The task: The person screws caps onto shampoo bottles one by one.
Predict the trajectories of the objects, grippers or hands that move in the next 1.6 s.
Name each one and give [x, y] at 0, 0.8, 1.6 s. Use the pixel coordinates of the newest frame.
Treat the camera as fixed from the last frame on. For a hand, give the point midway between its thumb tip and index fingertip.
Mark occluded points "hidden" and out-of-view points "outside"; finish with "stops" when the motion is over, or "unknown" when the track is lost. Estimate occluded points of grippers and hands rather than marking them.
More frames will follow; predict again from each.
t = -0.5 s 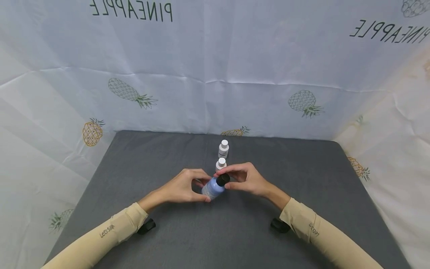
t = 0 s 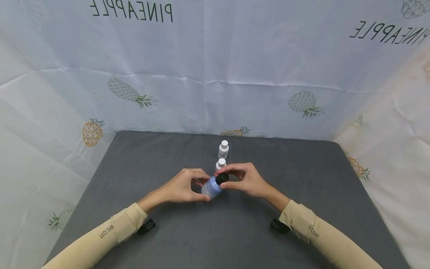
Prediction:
right hand: [219, 182] [219, 183] [228, 178]

